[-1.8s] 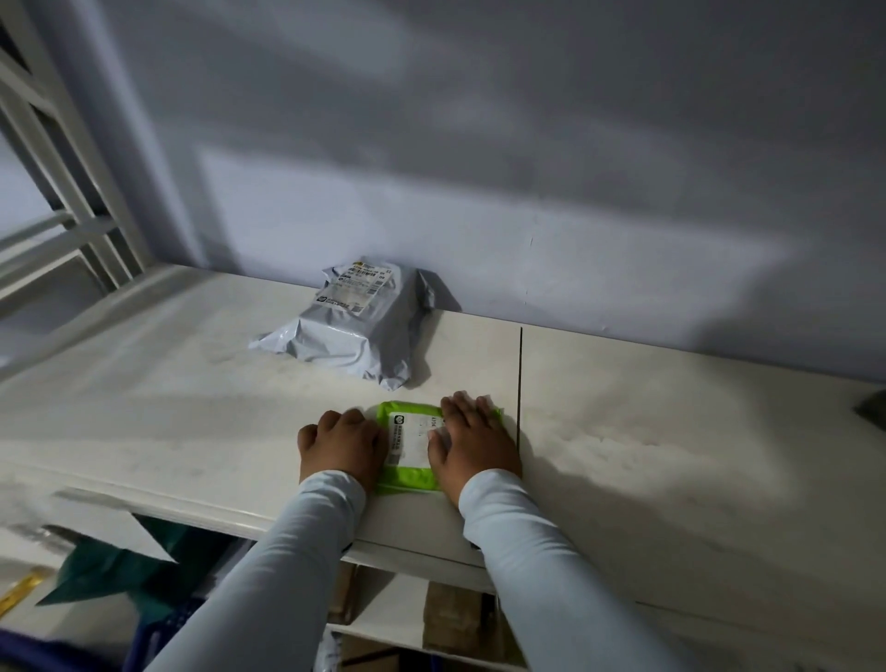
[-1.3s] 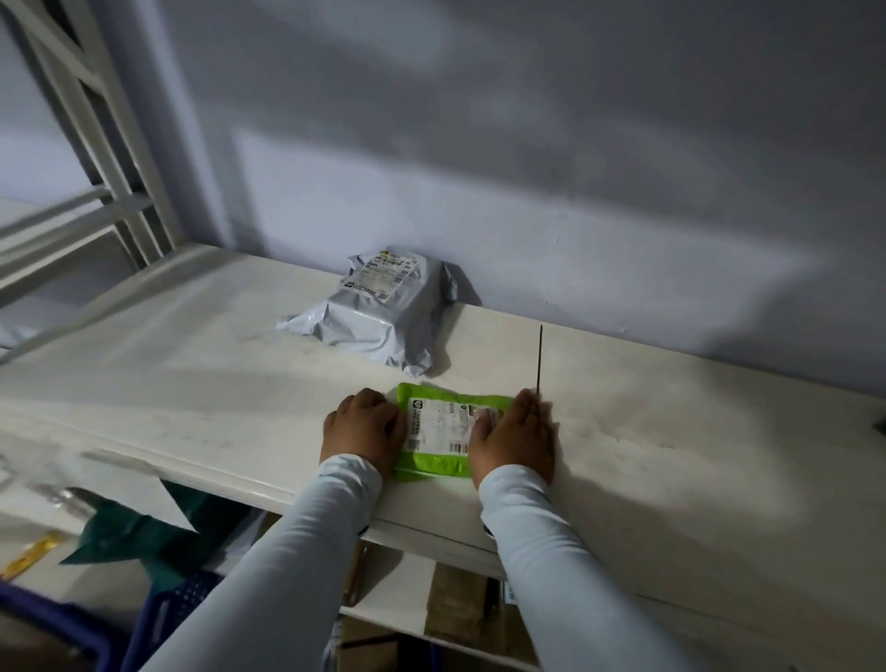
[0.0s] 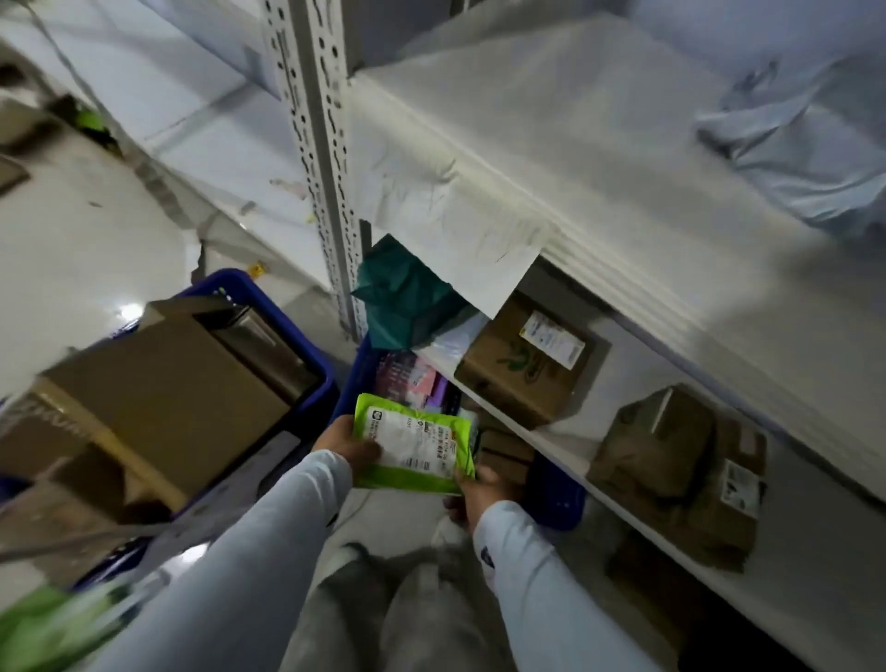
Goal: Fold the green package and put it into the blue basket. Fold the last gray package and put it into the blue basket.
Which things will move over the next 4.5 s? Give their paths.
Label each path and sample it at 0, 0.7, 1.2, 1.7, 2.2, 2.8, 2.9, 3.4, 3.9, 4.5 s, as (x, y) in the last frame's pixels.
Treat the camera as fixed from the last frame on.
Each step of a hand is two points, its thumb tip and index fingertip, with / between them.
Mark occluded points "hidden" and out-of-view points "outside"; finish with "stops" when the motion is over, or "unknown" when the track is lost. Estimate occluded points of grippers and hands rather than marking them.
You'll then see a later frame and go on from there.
green package: (413, 443) (426, 423) (418, 375) (409, 378) (409, 378) (409, 378) (409, 378) hidden hidden hidden
gray package with shipping label: (810, 145) (810, 145) (810, 145) (810, 145) (810, 145) (810, 145) (810, 145) (810, 145) (814, 164) (804, 299)
left hand: (379, 453)/(369, 432) (386, 437)/(386, 432) (388, 413)/(383, 411) (393, 434)/(391, 434) (441, 441)/(435, 443) (703, 221)/(707, 221) (734, 204)/(728, 204) (757, 158)/(780, 78) (803, 155)/(779, 163) (730, 285)/(737, 271)
right hand: (459, 473)/(453, 470) (446, 446)/(444, 439) (431, 398)/(426, 391) (428, 440)/(425, 444) (446, 431)/(435, 437) (754, 220)/(743, 226) (839, 205)/(819, 211) (866, 210)/outside (885, 265)/outside outside

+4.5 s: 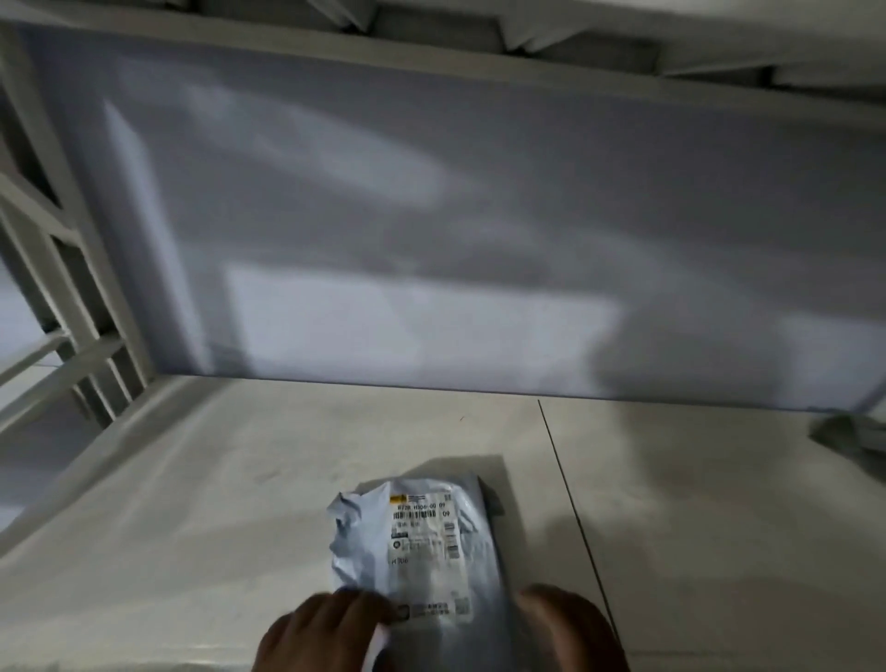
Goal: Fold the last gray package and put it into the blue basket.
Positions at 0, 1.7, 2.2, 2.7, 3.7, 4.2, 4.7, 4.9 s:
gray package with shipping label: (422, 575) (425, 564) (424, 571) (423, 577) outside outside outside outside
left hand: (356, 619)/(362, 594) (378, 531)/(396, 506) unknown
right hand: (512, 656)/(501, 607) (480, 489)/(469, 470) unknown

